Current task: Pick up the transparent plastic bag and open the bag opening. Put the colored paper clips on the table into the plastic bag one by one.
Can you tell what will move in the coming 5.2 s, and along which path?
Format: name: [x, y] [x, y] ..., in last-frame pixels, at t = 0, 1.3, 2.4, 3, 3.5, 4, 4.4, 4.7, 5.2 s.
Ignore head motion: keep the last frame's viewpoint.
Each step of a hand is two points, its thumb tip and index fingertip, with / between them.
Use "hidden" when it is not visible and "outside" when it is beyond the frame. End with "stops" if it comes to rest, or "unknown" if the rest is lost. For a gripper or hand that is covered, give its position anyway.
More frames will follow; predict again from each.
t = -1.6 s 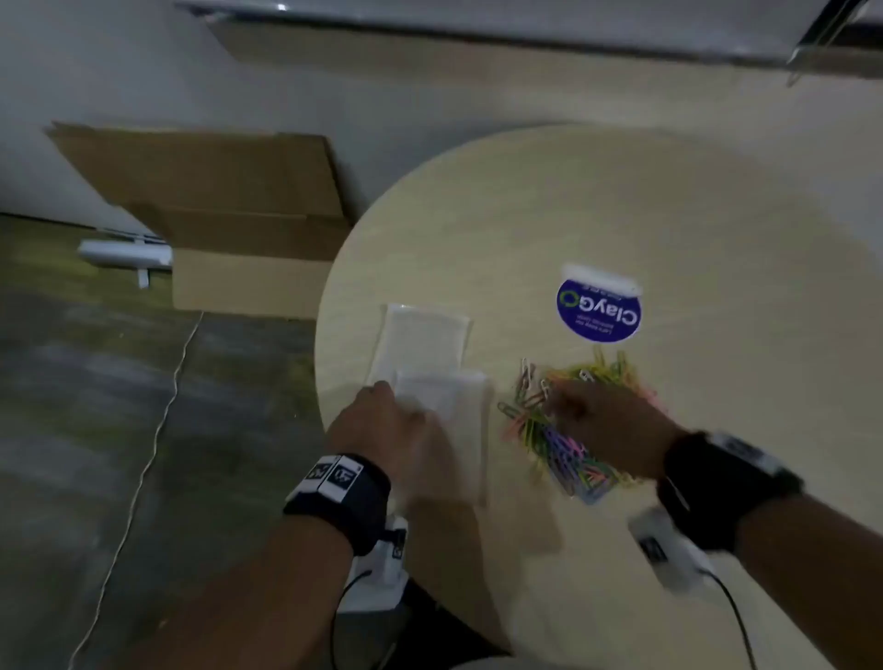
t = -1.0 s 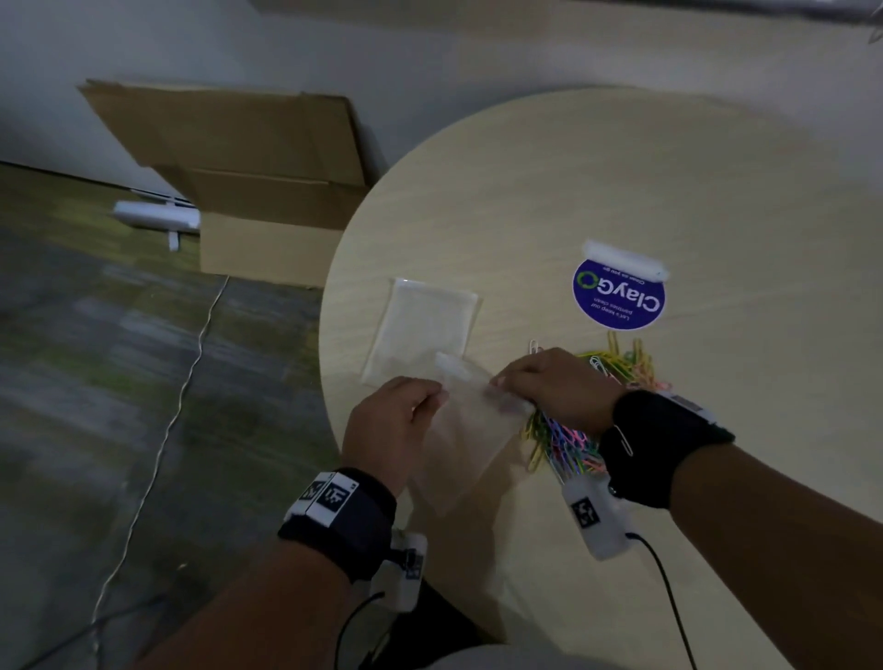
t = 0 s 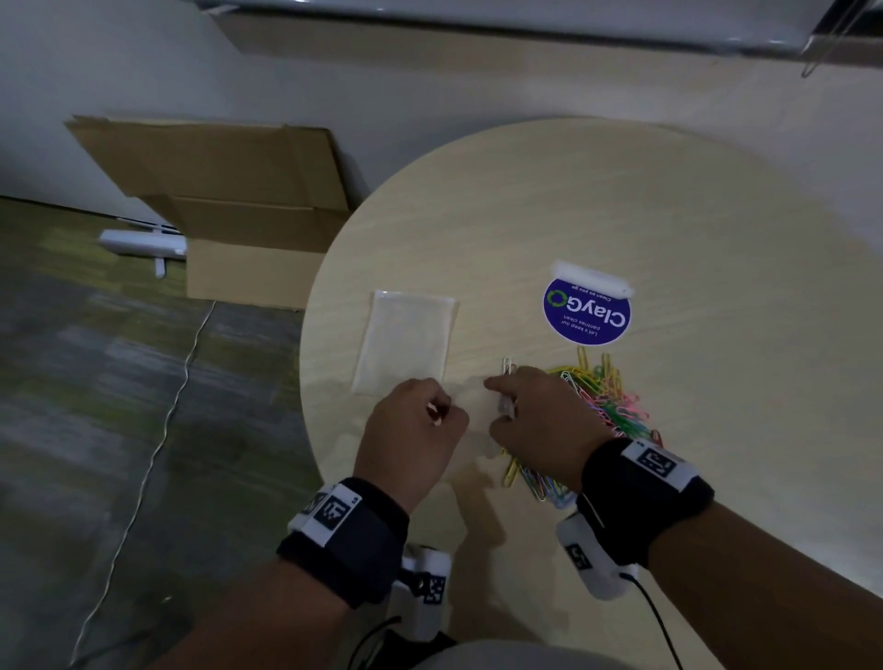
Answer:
translucent plastic bag: [469, 412] [471, 411] [479, 419] [499, 418] [508, 418] [507, 422] [492, 423] [469, 428] [489, 437]
bunch of colored paper clips: hidden hidden [636, 439] [640, 396] [538, 404] [512, 409] hidden hidden hidden
left hand: [459, 405]/[449, 416] [478, 447]/[456, 374] [485, 457]/[462, 391] [493, 452]/[480, 385] [504, 456]/[494, 387] [512, 463]/[494, 393] [487, 461]/[463, 409] [472, 469]/[450, 423] [476, 484]/[454, 428]
right hand: [496, 417]/[484, 377] [629, 445]/[640, 440] [630, 454]/[641, 442] [617, 405]/[641, 423] [542, 421]/[572, 434] [542, 410]/[546, 421] [570, 407]/[567, 398] [665, 590]/[672, 595] [635, 487]/[667, 462]

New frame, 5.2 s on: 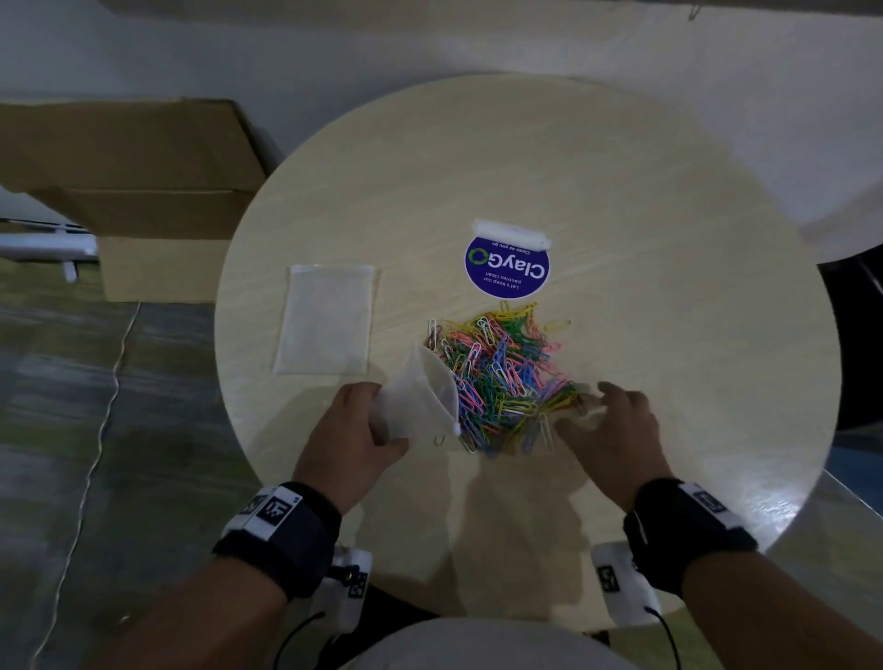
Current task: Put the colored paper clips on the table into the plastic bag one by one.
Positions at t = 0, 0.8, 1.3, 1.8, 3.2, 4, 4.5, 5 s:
translucent plastic bag: [417, 398] [413, 408] [420, 397] [432, 394] [401, 406] [421, 405] [422, 395] [427, 392]
bunch of colored paper clips: hidden [535, 409] [546, 383] [450, 366] hidden hidden hidden hidden
bunch of colored paper clips: hidden hidden hidden hidden hidden [532, 379] [530, 351] [443, 377]
left hand: [407, 445]/[381, 394] [403, 455]/[378, 403] [410, 440]/[384, 397] [428, 434]/[400, 392] [405, 450]/[384, 386] [414, 444]/[392, 388] [414, 428]/[389, 378] [421, 436]/[403, 386]
right hand: [556, 426]/[587, 399] [533, 427]/[532, 399] [548, 391]/[544, 385] [464, 373]/[451, 367] [543, 327]/[560, 317] [525, 388]/[537, 381] [527, 351]/[535, 362] [441, 384]/[444, 375]

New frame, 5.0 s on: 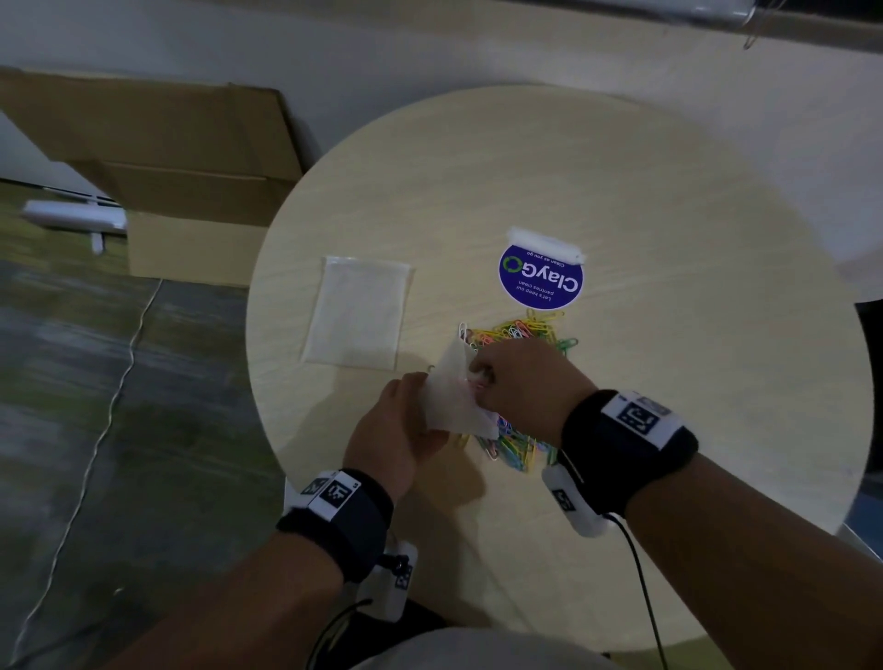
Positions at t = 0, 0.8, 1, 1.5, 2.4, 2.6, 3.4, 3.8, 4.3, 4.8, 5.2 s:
translucent plastic bag: [454, 395] [429, 402] [426, 405] [433, 410] [447, 401] [452, 399] [455, 398] [435, 405] [414, 413] [414, 418] [421, 417]
bunch of colored paper clips: hidden hidden hidden [545, 410] [565, 393] [500, 384] hidden hidden hidden hidden hidden
left hand: [446, 438]/[431, 387] [422, 442]/[400, 387] [418, 444]/[399, 391] [425, 449]/[405, 396] [437, 436]/[413, 387] [439, 438]/[418, 386] [441, 439]/[422, 382] [429, 456]/[412, 394] [408, 461]/[396, 406] stops
right hand: [475, 388]/[476, 379] [575, 477]/[576, 459] [576, 424]/[570, 408] [531, 428]/[543, 393] [563, 404]/[565, 411] [515, 394]/[532, 409] [481, 382]/[485, 389] [475, 382]/[473, 391] [560, 513]/[585, 497] [569, 361]/[579, 330] [545, 402]/[569, 380]

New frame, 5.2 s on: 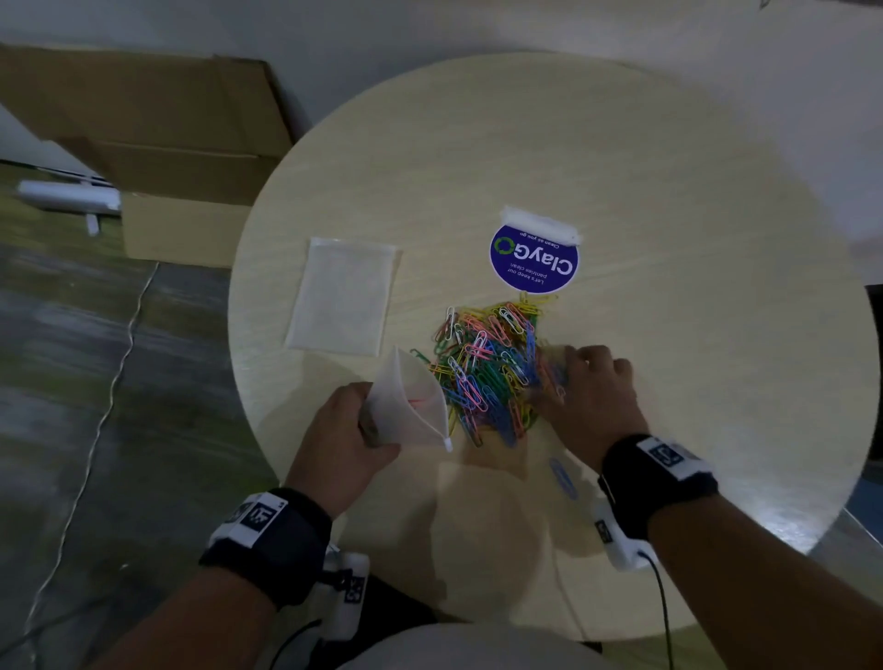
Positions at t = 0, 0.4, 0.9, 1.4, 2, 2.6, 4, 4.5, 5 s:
translucent plastic bag: [406, 405] [413, 404] [420, 404] [426, 399] [432, 394] [412, 400] [418, 403] [422, 401] [427, 391]
bunch of colored paper clips: hidden [548, 393] [543, 397] [559, 399] [448, 383] hidden hidden hidden hidden
bunch of colored paper clips: hidden hidden hidden hidden hidden hidden [517, 398] [512, 394] [502, 362]
left hand: [395, 449]/[380, 397] [405, 446]/[386, 391] [406, 448]/[390, 394] [409, 443]/[392, 391] [420, 436]/[406, 396] [403, 455]/[394, 390] [396, 453]/[375, 394] [399, 448]/[381, 393] [406, 432]/[385, 383]
right hand: [534, 390]/[560, 367] [524, 416]/[569, 375] [550, 419]/[547, 404] [552, 407]/[545, 402] [447, 394]/[465, 390] [446, 392]/[446, 406] [502, 424]/[517, 387] [525, 409]/[519, 391] [503, 374]/[502, 376]

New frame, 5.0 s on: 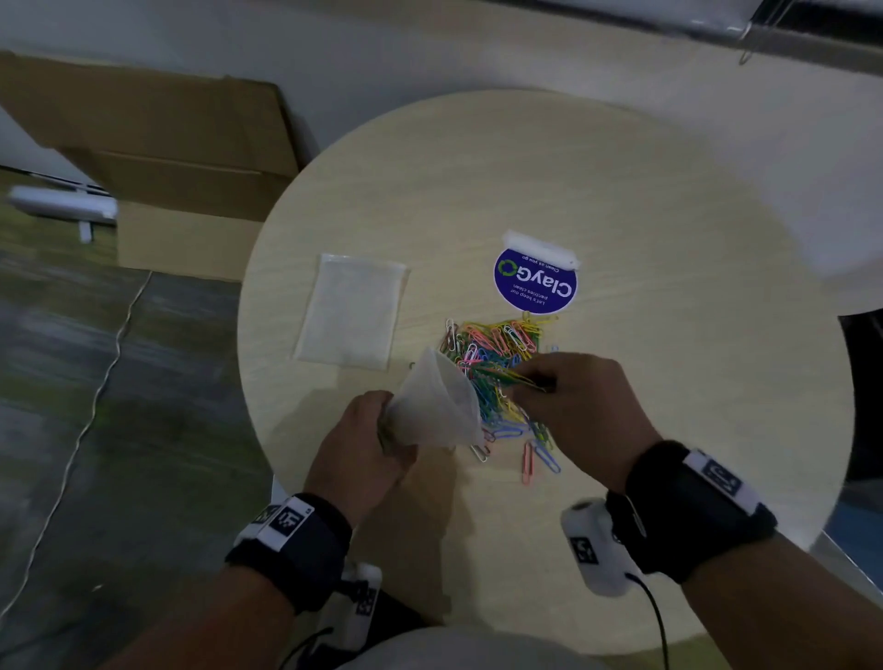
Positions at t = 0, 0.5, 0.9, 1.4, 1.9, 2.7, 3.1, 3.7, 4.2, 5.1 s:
translucent plastic bag: [435, 405] [436, 405] [429, 411] [430, 406] [435, 398] [435, 402] [436, 403] [418, 413] [396, 425] [403, 423]
bunch of colored paper clips: hidden hidden [518, 331] [535, 344] [490, 372] [454, 382] hidden hidden hidden hidden
left hand: [415, 444]/[394, 396] [413, 447]/[398, 400] [406, 456]/[387, 401] [409, 453]/[391, 399] [417, 439]/[396, 396] [421, 450]/[403, 401] [416, 448]/[400, 401] [422, 467]/[402, 389] [391, 479]/[383, 409] [401, 479]/[383, 407]
right hand: [515, 388]/[513, 390] [514, 345]/[504, 338] [516, 332]/[527, 325] [532, 349]/[531, 353] [492, 384]/[505, 391] [451, 390]/[456, 387] [470, 385]/[476, 393] [451, 395]/[457, 400] [557, 478]/[574, 472] [516, 419]/[558, 384]

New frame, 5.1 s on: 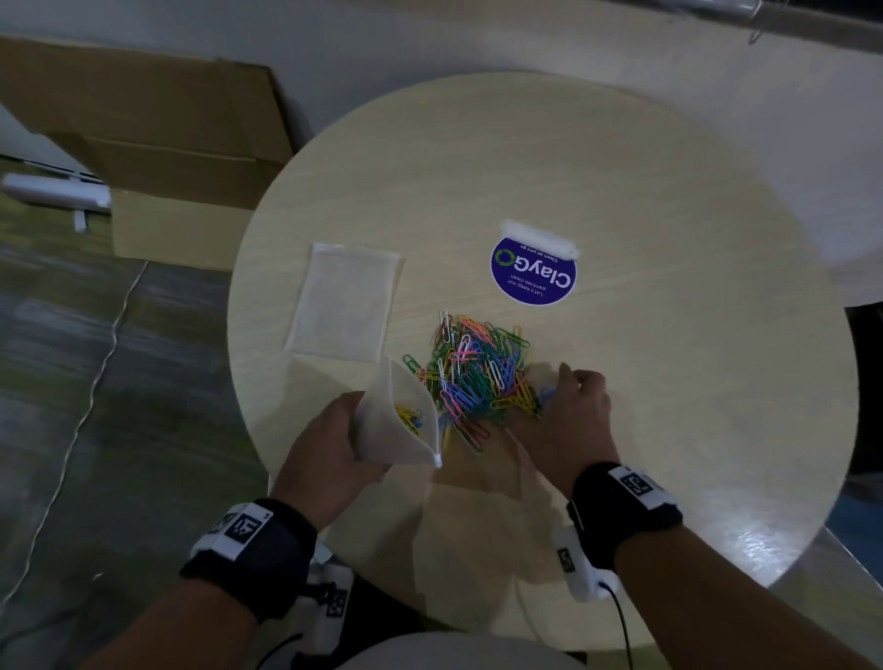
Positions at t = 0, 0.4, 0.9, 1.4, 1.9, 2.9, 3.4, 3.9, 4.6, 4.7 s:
translucent plastic bag: [396, 417] [402, 415] [409, 410] [420, 399] [423, 401] [375, 422] [390, 425] [399, 414] [414, 398] [417, 400]
bunch of colored paper clips: [541, 395] [524, 399] [558, 391] [484, 351] [439, 377] hidden hidden hidden hidden hidden
bunch of colored paper clips: hidden hidden hidden hidden hidden hidden [515, 355] [528, 355] [443, 370] [434, 370]
left hand: [394, 474]/[375, 400] [395, 469]/[377, 399] [402, 462]/[384, 395] [403, 450]/[388, 398] [410, 459]/[398, 409] [372, 475]/[359, 400] [379, 476]/[367, 401] [387, 463]/[367, 395] [406, 451]/[387, 402] [407, 451]/[390, 404]
right hand: [511, 413]/[556, 378] [525, 407]/[525, 402] [553, 400]/[562, 406] [489, 368]/[496, 364] [441, 371]/[436, 356] [542, 340]/[561, 340] [497, 377]/[521, 353] [524, 366]/[525, 353] [438, 392]/[465, 389] [430, 393]/[459, 392]

